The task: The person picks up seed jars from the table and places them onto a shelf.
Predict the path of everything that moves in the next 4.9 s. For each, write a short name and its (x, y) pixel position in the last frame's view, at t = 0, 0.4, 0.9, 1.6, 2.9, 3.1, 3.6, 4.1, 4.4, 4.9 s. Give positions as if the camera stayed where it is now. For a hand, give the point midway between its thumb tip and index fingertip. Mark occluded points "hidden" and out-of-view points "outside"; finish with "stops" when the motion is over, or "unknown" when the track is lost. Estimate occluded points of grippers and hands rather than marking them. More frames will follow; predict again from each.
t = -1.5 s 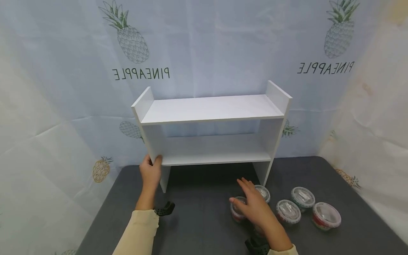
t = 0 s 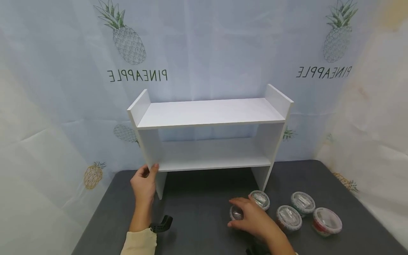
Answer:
small lidded seed jar with red and black label: (239, 215) (239, 215) (227, 216) (223, 214) (239, 189) (242, 179) (248, 152) (252, 145) stops
right hand: (229, 215) (236, 217) (223, 218) (219, 215) (238, 184) (243, 173) (248, 146) (253, 138) (255, 138) unknown

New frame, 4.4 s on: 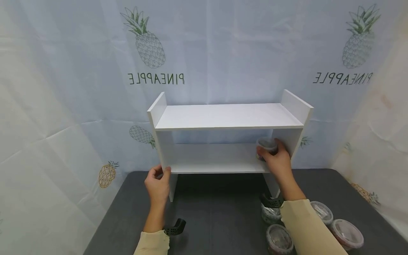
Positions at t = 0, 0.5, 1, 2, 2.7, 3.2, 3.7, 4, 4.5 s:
small lidded seed jar with green label: (272, 211) (272, 211) (272, 211) (272, 211) (272, 211) (272, 207) (265, 207) (262, 206) (260, 206)

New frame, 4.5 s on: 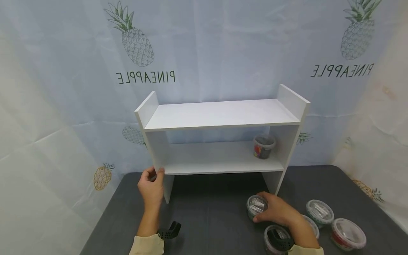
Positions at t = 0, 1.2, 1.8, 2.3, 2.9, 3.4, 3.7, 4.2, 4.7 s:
small lidded seed jar with green label: (257, 207) (255, 206) (254, 204) (254, 204) (252, 201) (253, 190) stops
right hand: (257, 210) (254, 206) (253, 204) (252, 204) (250, 198) (251, 186) stops

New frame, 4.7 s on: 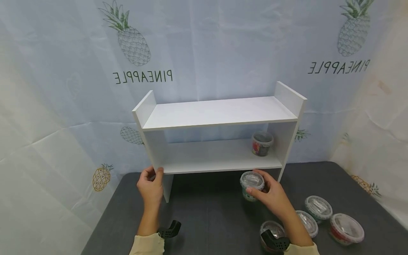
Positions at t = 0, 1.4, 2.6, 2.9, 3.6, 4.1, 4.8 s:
small lidded seed jar with green label: (252, 185) (215, 155) (213, 148) stops
small lidded seed jar with red label: (273, 236) (273, 236) (273, 236) (273, 236) (273, 236) (273, 236) (257, 230)
right hand: (251, 181) (213, 149) (213, 143) (217, 144) (237, 188) (263, 225) (255, 231)

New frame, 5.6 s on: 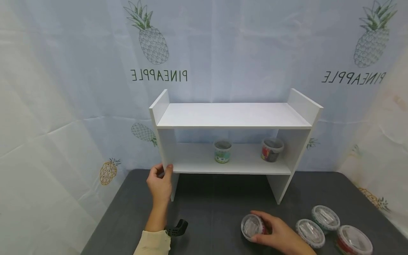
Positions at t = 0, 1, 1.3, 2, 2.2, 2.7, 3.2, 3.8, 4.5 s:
right hand: (253, 225) (255, 230) (251, 233) (248, 231) (248, 230) (249, 224) (250, 220) (252, 227) (253, 226)

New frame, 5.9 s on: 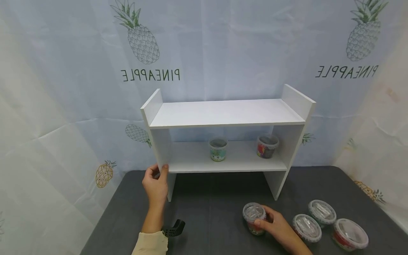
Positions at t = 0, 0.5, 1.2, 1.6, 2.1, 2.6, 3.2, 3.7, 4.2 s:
small lidded seed jar with red label: (254, 217) (254, 217) (254, 217) (255, 216) (252, 216) (231, 207) (195, 174) (182, 155) (174, 150)
right hand: (256, 215) (256, 214) (256, 213) (257, 212) (253, 213) (228, 210) (193, 177) (178, 155) (172, 147)

